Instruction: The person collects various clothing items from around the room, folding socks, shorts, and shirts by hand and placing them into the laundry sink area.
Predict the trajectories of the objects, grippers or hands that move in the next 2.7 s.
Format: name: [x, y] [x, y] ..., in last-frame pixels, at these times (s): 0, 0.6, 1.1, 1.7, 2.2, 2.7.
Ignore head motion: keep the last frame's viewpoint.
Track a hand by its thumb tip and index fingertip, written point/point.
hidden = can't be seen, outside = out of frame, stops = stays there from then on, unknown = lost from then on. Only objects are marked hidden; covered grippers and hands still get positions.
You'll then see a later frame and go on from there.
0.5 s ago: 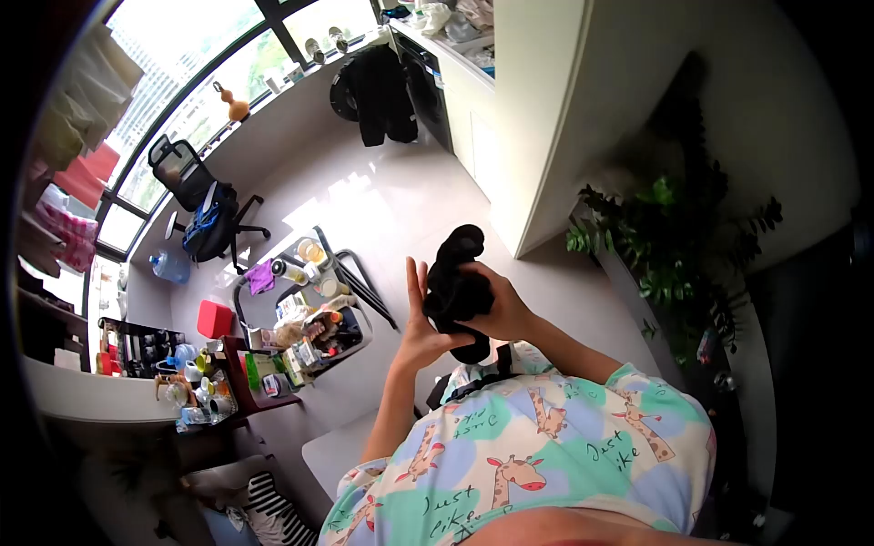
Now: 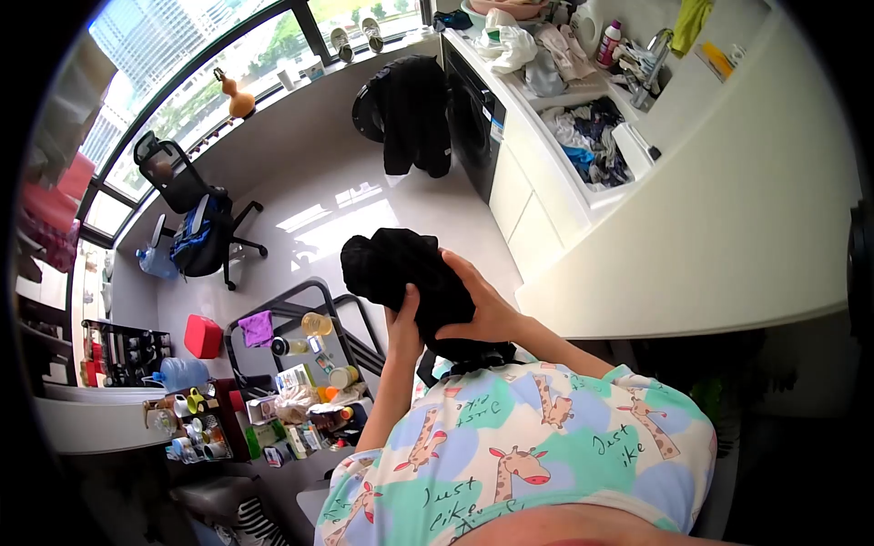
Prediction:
black garment: [417, 284] [426, 149] [415, 118] [415, 118] hidden hidden
left hand: [409, 283]/[407, 265] [383, 105]/[366, 97] [356, 74]/[345, 78] [300, 188]/[276, 223] [360, 517]/[364, 532] outside
right hand: [442, 331]/[445, 256] [402, 50]/[413, 40] [367, 67]/[373, 63] [286, 175]/[272, 205] [358, 515]/[357, 523] outside

